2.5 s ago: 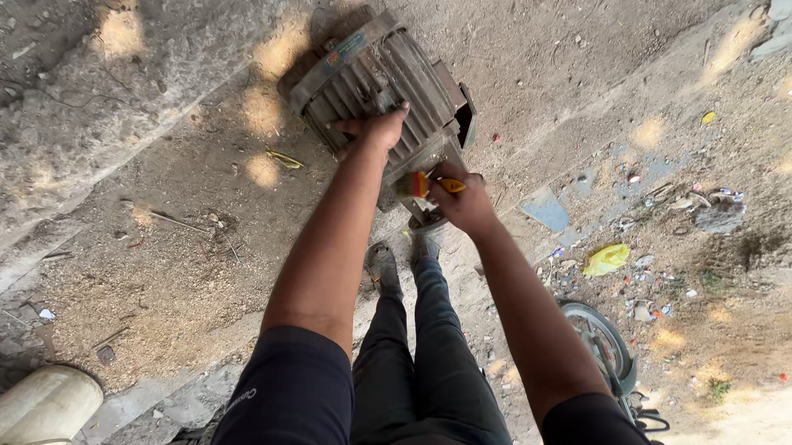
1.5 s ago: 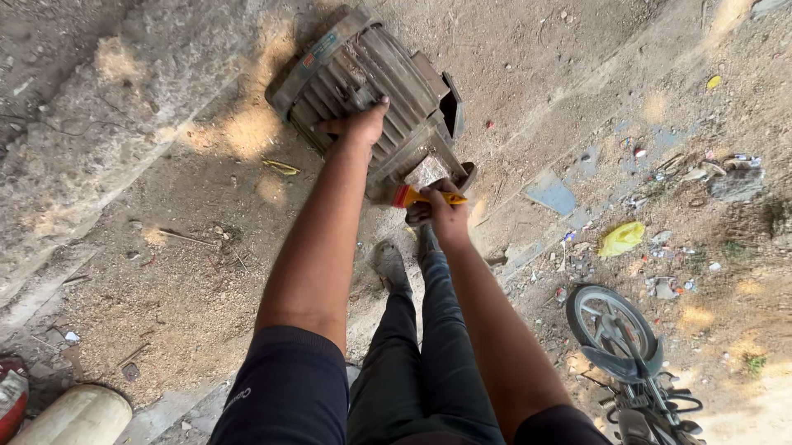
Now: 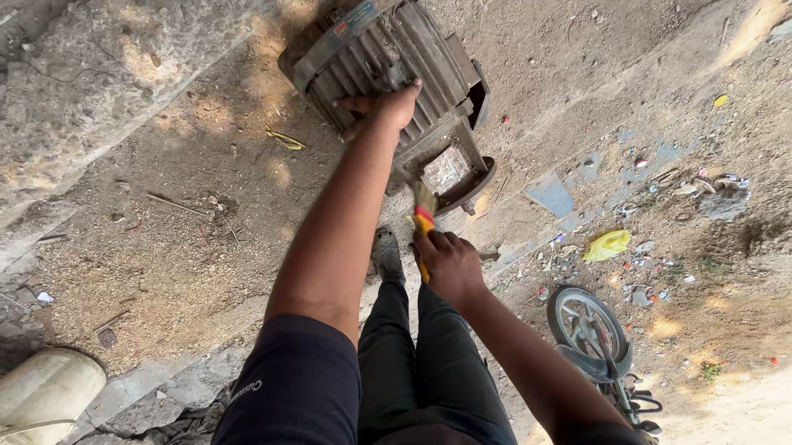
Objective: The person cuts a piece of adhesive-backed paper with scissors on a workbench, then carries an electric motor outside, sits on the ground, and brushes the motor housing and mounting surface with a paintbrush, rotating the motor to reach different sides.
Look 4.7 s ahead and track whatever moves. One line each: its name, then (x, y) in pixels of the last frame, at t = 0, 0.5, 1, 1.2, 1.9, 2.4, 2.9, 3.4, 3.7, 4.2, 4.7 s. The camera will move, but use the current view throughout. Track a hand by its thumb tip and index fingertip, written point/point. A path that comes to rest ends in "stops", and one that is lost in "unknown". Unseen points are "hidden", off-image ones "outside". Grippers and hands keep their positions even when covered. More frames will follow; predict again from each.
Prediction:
paintbrush with yellow and red handle: (424, 225) (413, 217) (441, 191) (418, 187) (428, 182) (437, 174) (438, 178) (449, 175) (466, 199) (429, 250) (454, 284)
left hand: (418, 79)/(334, 97) (414, 83)/(331, 103) (411, 80)/(327, 104) (412, 80)/(330, 98) (413, 78)/(326, 99) (413, 81)/(328, 104) (414, 79)/(327, 100) (416, 78)/(330, 102) (416, 81)/(329, 103) (423, 74)/(341, 91) (428, 176)/(408, 184)
right hand: (413, 246)/(413, 230) (409, 242)/(407, 227) (429, 224)/(434, 209) (414, 207)/(416, 200) (433, 176)/(421, 177) (447, 166)/(441, 169) (454, 167)/(437, 176) (461, 168)/(447, 168) (454, 200)/(453, 194) (426, 271)/(426, 254) (456, 305)/(454, 288)

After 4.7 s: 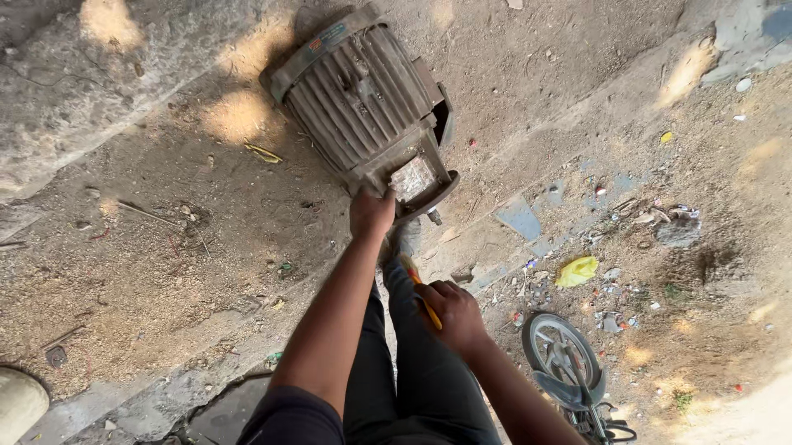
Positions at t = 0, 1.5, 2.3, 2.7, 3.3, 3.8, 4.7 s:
paintbrush with yellow and red handle: (418, 287) (401, 179) (349, 204) (322, 182) (340, 191) stops
left hand: (396, 187)/(378, 195) (355, 113)/(271, 29) (326, 109)/(237, 11) (315, 104)/(233, 16) (353, 142)/(393, 108) (358, 132)/(386, 103) (365, 123)/(388, 101)
right hand: (420, 307)/(418, 291) (401, 187)/(407, 176) (334, 198)/(344, 200) (303, 189)/(317, 192) (336, 177)/(347, 181) (349, 171)/(355, 178) (334, 180)/(344, 186)

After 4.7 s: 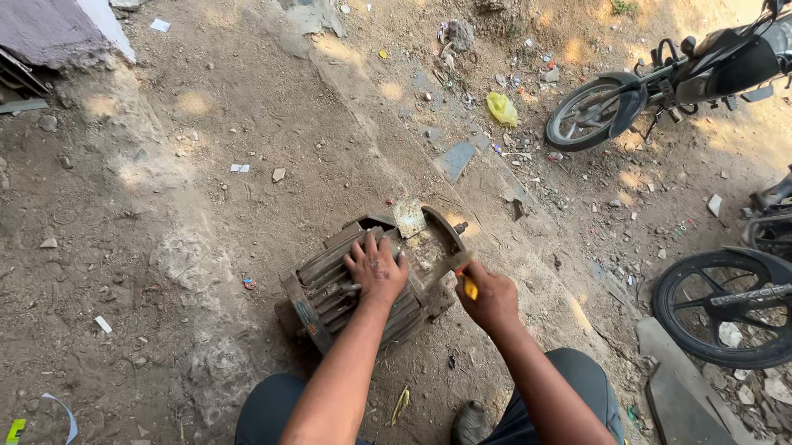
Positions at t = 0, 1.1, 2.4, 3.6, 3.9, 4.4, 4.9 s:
paintbrush with yellow and red handle: (464, 276) (457, 235) (478, 277) (473, 229) (469, 251) (476, 233) (480, 251)
right hand: (456, 280)/(461, 272) (450, 245)/(458, 235) (464, 280)/(463, 269) (474, 250)/(469, 241) (471, 262)/(473, 256) (455, 245)/(461, 239) (483, 250)/(476, 247)

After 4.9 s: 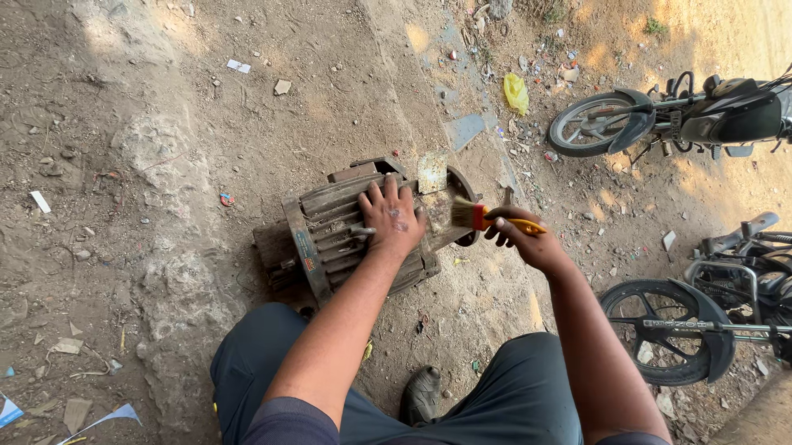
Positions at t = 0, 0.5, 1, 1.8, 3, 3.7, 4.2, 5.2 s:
paintbrush with yellow and red handle: (493, 220) (477, 238) (460, 247) (478, 241) (479, 226) (449, 202) (461, 183) (456, 210)
left hand: (425, 207)/(403, 182) (425, 209)/(401, 184) (423, 209)/(401, 185) (423, 206)/(401, 181) (422, 208)/(400, 184) (412, 204)/(403, 160) (410, 206)/(399, 165) (406, 213)/(395, 174)
right hand: (498, 220)/(488, 216) (455, 242)/(465, 237) (458, 237)/(464, 242) (458, 234)/(466, 235) (461, 220)/(467, 226) (444, 206)/(444, 197) (445, 185)/(446, 181) (438, 226)/(443, 210)

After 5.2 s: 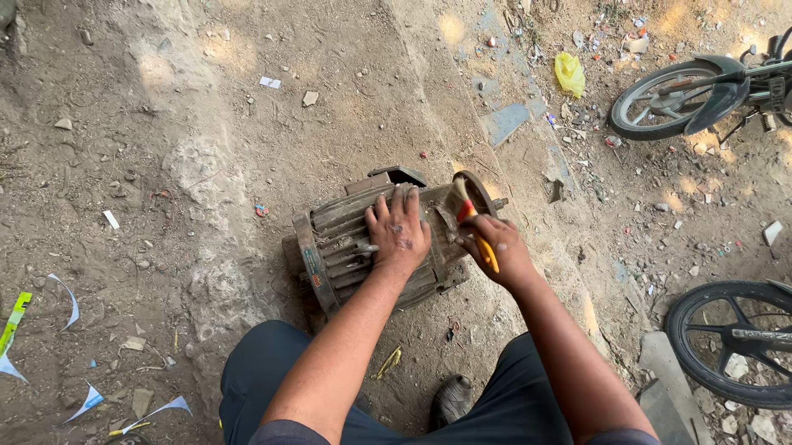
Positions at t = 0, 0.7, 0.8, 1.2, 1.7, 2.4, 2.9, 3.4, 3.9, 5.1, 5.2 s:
paintbrush with yellow and red handle: (473, 222) (496, 204) (489, 193) (473, 193) (455, 210) (442, 208) (471, 184) (478, 191) (455, 220) (465, 212) (450, 223)
right hand: (453, 240)/(459, 222) (486, 199)/(478, 193) (483, 189)/(475, 184) (458, 193)/(456, 185) (442, 201)/(438, 192) (429, 203)/(427, 193) (463, 170)/(457, 169) (467, 178)/(467, 176) (441, 215)/(441, 201) (445, 209)/(444, 197) (438, 217)/(436, 203)

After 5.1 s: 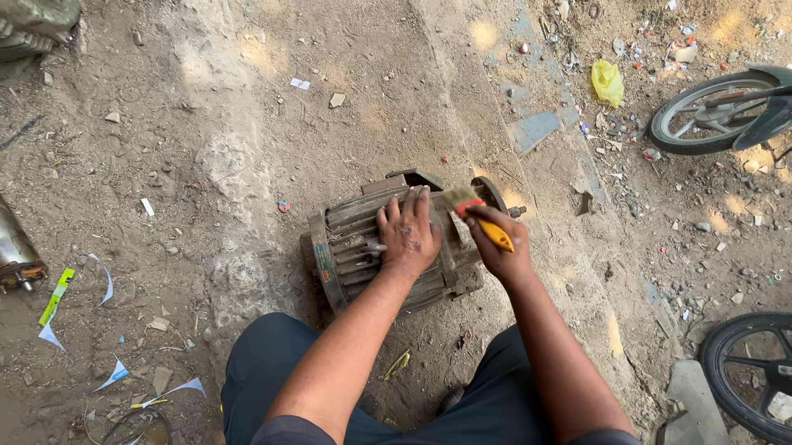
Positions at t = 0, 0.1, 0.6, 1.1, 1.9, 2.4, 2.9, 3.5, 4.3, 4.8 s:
paintbrush with yellow and red handle: (479, 218) (463, 228) (478, 219) (488, 209) (481, 203) (475, 201) (481, 195) (520, 186) (495, 190) (487, 163)
right hand: (458, 214)/(458, 201) (451, 222)/(450, 206) (456, 211)/(456, 199) (461, 203)/(460, 194) (449, 201)/(447, 194) (466, 192)/(463, 184) (468, 184)/(465, 177) (500, 178)/(500, 165) (483, 187)/(492, 179) (470, 176)/(494, 183)

